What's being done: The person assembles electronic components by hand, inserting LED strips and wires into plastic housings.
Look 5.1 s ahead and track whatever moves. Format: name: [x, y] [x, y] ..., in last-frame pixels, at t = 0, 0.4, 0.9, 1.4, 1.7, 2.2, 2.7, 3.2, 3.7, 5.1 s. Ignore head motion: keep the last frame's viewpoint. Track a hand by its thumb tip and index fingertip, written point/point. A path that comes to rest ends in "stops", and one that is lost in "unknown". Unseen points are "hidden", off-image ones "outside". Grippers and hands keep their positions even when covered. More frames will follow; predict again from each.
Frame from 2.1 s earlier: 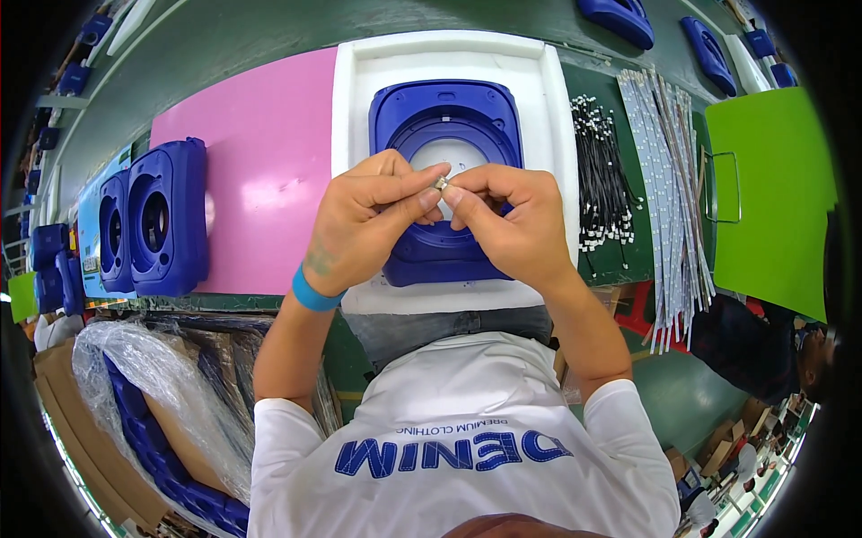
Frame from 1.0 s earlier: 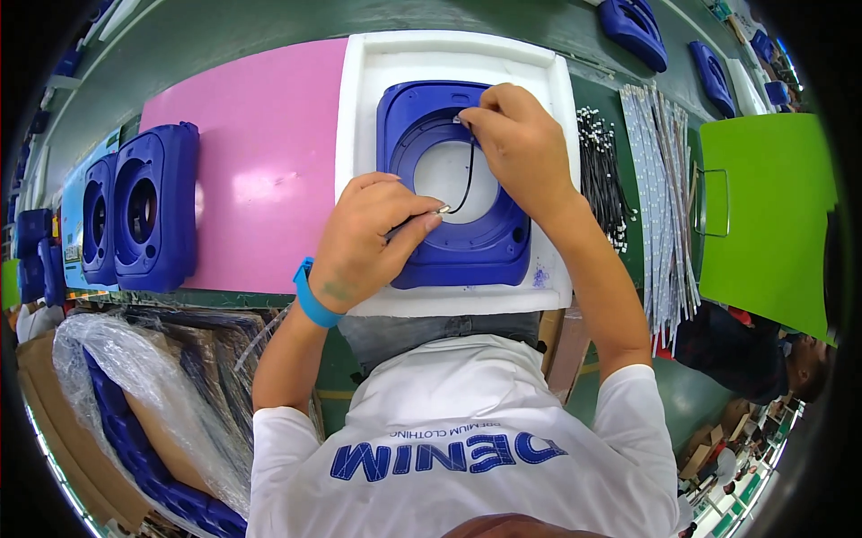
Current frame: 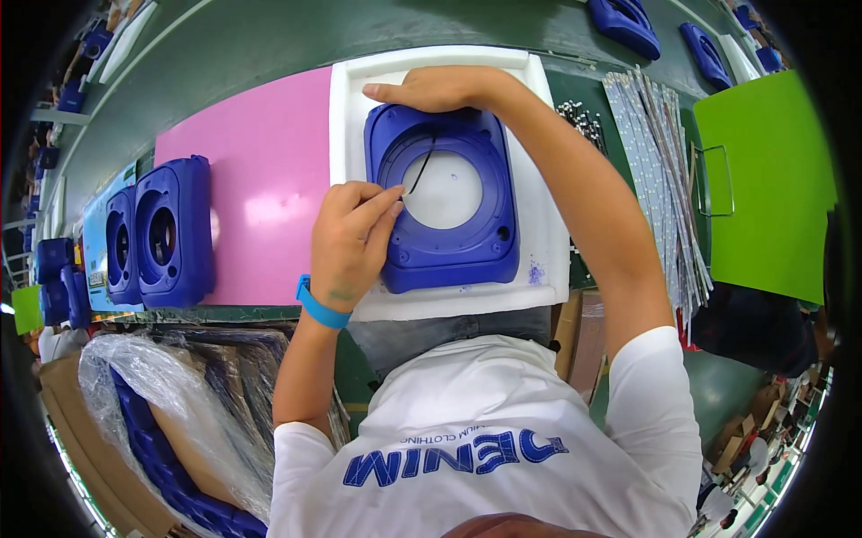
white LED strip: [400, 200] [430, 142] [309, 275] [370, 196] [397, 343] [466, 246] [444, 250] [445, 252] [452, 252] [437, 252]
black wire with white connectors: [424, 161] [453, 72] [442, 72] stops
left hand: [396, 211]/[400, 191] [429, 172]/[434, 156] [411, 139]/[412, 131] [416, 143]/[418, 131] [409, 137]/[409, 128] [413, 139]/[422, 127] [429, 134]/[424, 93] [436, 194]/[430, 161] [427, 242]/[426, 224] [441, 130]/[462, 93]
right hand: [362, 92]/[410, 109] [466, 25]/[458, 23] [372, 327]/[346, 308] [330, 334]/[317, 316] [381, 369]/[364, 332] [579, 205]/[580, 180] [532, 151]/[530, 129] [513, 151]/[514, 115] [488, 172]/[473, 147] [478, 178]/[488, 167]

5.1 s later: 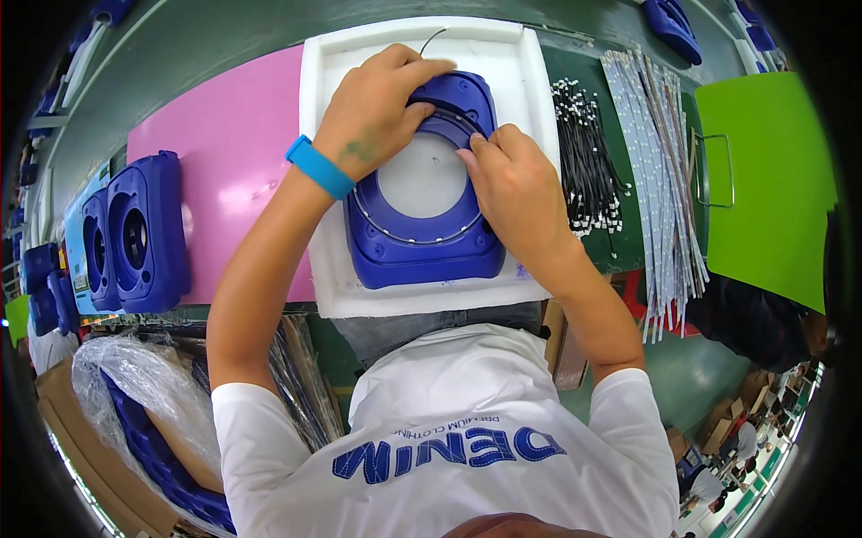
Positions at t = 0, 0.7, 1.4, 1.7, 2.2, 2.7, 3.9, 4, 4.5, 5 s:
blue plastic housing: [423, 179] [423, 179] outside outside stops
blue plastic housing: [146, 233] [146, 233] [146, 233] [146, 233] [104, 228] [453, 162] [419, 180] stops
left hand: [425, 109]/[448, 67] [418, 134]/[401, 72] outside [406, 5]/outside [145, 211]/[127, 224] [478, 315]/[515, 220] [417, 215]/[422, 203] [419, 214]/[422, 203] [414, 214]/[421, 192] [176, 111]/[183, 66]
right hand: [465, 161]/[476, 149] [459, 241]/[466, 199] [503, 200]/[507, 174] [514, 198]/[511, 181] [506, 196]/[499, 183] [574, 145]/[543, 109] [691, 148]/[677, 144] [674, 127]/[678, 131] [684, 146]/[685, 142] [521, 212]/[529, 179]

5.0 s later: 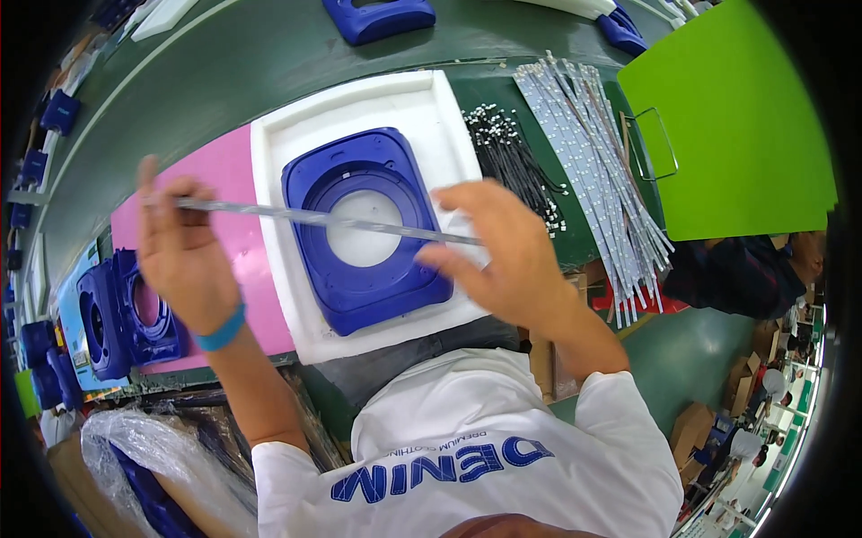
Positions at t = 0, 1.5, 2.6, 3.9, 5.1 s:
white LED strip: [330, 221] [352, 246] [262, 262] [315, 242] [301, 383]
black wire with white connectors: hidden [361, 222] [330, 219] [335, 219] [338, 118]
left hand: [157, 198]/[155, 158] [349, 235]/[357, 214] [297, 230]/[306, 201] [317, 253]/[317, 237] [339, 199]/[339, 196]
right hand: [437, 234]/[439, 205] [372, 229]/[373, 230] [374, 219]/[371, 211] [357, 160]/[339, 153] [377, 193]/[371, 170]

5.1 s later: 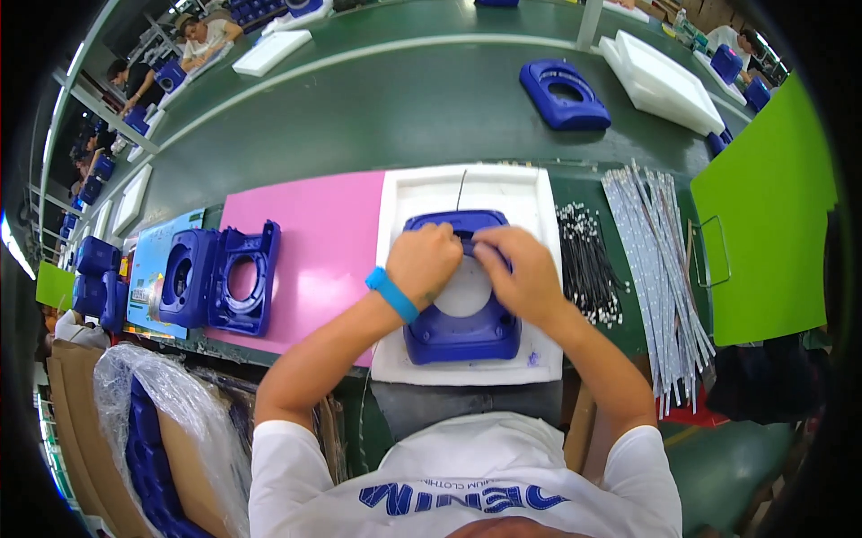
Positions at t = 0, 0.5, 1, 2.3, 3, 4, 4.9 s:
white LED strip: [365, 390] [382, 338] [479, 350] [474, 331] [466, 335] [462, 337] [458, 333]
left hand: [448, 253]/[448, 251] [449, 245]/[451, 244] [445, 238]/[451, 234] [448, 240]/[454, 224] [451, 267]/[447, 239] [471, 256]/[483, 246] [471, 231]/[479, 215]
right hand: [482, 255]/[481, 236] [367, 402]/[355, 387] [517, 356]/[501, 336] [524, 290]/[532, 253] [507, 285]/[507, 246] [506, 287]/[509, 265] [500, 287]/[507, 270]

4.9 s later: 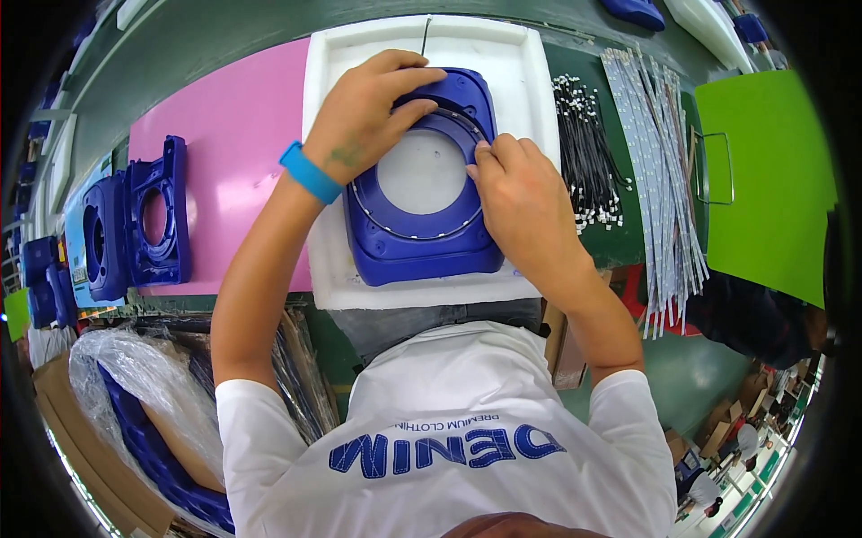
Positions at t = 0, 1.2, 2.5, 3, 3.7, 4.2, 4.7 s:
blue plastic housing: [158, 213] [158, 213] [152, 215] [363, 111] [444, 178] stops
left hand: [433, 102]/[443, 81] [280, 123]/[283, 113] [194, 229]/[172, 205] [288, 170]/[241, 102] [372, 119]/[373, 82] [391, 121]/[390, 84] [390, 122]/[388, 82]
right hand: [475, 176]/[484, 154] [452, 282]/[434, 231] [469, 180]/[460, 148] [578, 149]/[585, 135] [606, 159]/[607, 167] [674, 135]/[673, 132] [641, 142]/[646, 144]

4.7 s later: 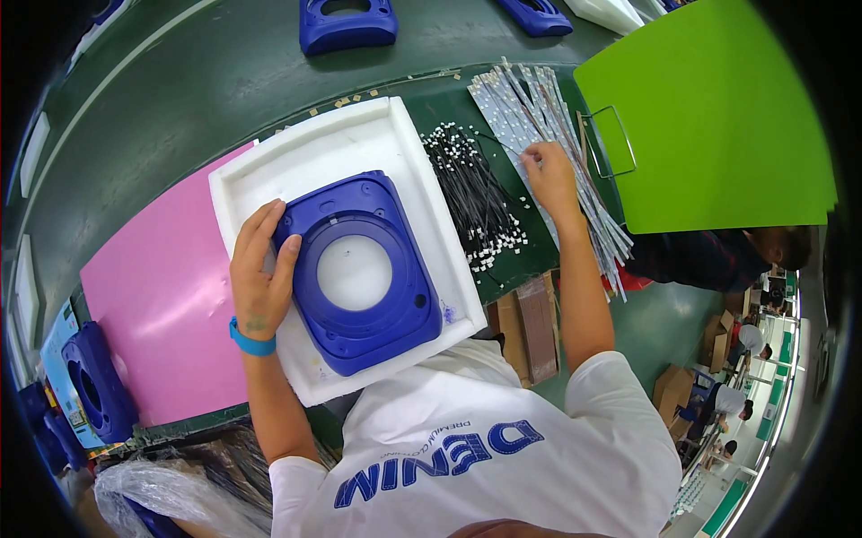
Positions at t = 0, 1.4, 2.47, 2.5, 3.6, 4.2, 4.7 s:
white LED strip: hidden [456, 221] [190, 409] [190, 410] [291, 300] [343, 291] [341, 292]
black wire with white connectors: hidden [450, 249] [374, 251] [371, 251] [357, 283] stops
left hand: [296, 239]/[284, 204] [285, 246]/[280, 202] [44, 278]/[49, 248] [31, 287]/[35, 254] [292, 313]/[297, 281] [343, 302]/[340, 277] [341, 304]/[336, 281]
right hand: [529, 153]/[534, 151] [479, 233]/[480, 230] [386, 269]/[386, 266] [382, 272]/[382, 269] [360, 290]/[356, 287] [358, 298]/[356, 291] [357, 299]/[355, 298]

